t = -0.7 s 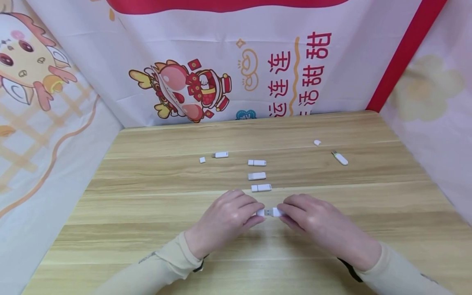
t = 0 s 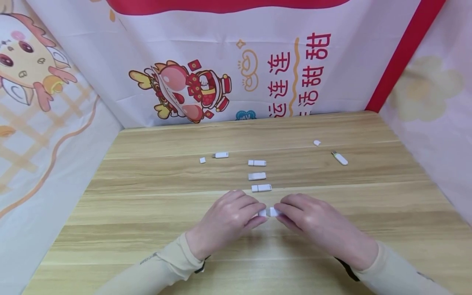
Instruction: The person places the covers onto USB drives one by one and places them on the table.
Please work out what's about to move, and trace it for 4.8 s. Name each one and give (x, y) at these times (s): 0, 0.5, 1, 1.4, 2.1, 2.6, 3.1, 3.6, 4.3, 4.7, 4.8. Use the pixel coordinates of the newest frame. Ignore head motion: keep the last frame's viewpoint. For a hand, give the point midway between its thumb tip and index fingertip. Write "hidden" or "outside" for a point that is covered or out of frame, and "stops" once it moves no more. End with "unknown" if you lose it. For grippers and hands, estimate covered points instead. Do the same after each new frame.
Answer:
white USB drive with dark stripe: (274, 212) (273, 211) (272, 211) (269, 212) (255, 190) (242, 167) (230, 160) (229, 164) stops
white square USB cap: (263, 213) (264, 211) (264, 213) (262, 213) (249, 192) (236, 167) (226, 160) (225, 164) stops
left hand: (262, 213) (264, 213) (262, 212) (260, 213) (248, 193) (235, 168) (225, 162) (223, 165) (220, 162) (204, 155) (203, 157)
right hand: (272, 214) (271, 213) (270, 212) (266, 212) (253, 194) (239, 171) (229, 161) (228, 162) (226, 160) (220, 152) (219, 153)

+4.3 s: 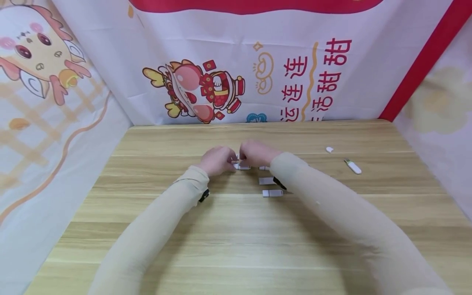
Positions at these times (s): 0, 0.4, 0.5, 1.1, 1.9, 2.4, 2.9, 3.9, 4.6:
plain white USB drive: (232, 157) (232, 157) (232, 157) (229, 158) (241, 150) (269, 167) (282, 195) (285, 221) (282, 222)
plain white USB cap: (215, 162) (215, 162) (215, 162) (213, 160) (219, 157) (232, 170) (251, 202) (272, 221) (272, 223)
left hand: (232, 164) (216, 156) (214, 158) (212, 161) (219, 159) (231, 172) (248, 200) (266, 219) (269, 222)
right hand: (238, 163) (232, 154) (231, 155) (225, 158) (237, 153) (264, 172) (279, 196) (282, 222) (279, 222)

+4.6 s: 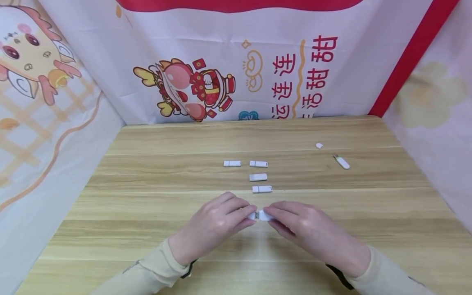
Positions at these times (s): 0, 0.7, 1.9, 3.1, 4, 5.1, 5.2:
plain white USB drive: (265, 216) (263, 212) (248, 203) (231, 176) (232, 178) hidden hidden
plain white USB cap: (251, 216) (253, 213) (241, 203) (225, 176) (226, 178) hidden hidden
left hand: (252, 216) (252, 215) (240, 205) (225, 179) (225, 180) (288, 152) (300, 151)
right hand: (262, 216) (260, 215) (246, 206) (227, 176) (229, 177) (333, 149) (343, 153)

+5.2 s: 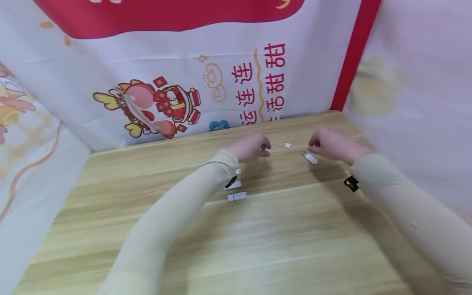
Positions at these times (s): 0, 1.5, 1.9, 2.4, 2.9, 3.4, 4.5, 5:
white USB drive with green band: (310, 158) (311, 161) (310, 157) (290, 177) (265, 196) (243, 212) (226, 216) (216, 217)
white rounded USB cap: (288, 145) hidden hidden (232, 187) (219, 207) (221, 214) (215, 218) (207, 219)
left hand: (265, 153) (283, 155) (282, 160) (243, 189) (219, 208) (219, 216) (211, 220) (203, 220)
right hand: (304, 150) (311, 162) (307, 160) (288, 180) (261, 201) (239, 216) (221, 220) (211, 220)

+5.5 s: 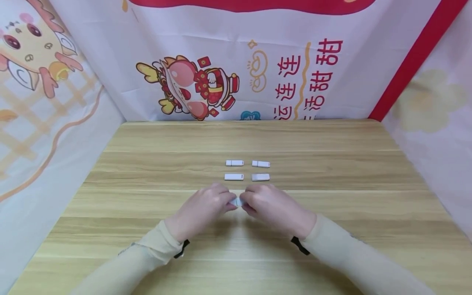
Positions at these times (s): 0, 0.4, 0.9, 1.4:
white USB drive with green band: (241, 202) (236, 188) (236, 189) hidden
white rounded USB cap: (234, 202) (231, 188) stops
left hand: (233, 203) (230, 191) stops
right hand: (240, 203) (236, 190) (232, 188) unknown

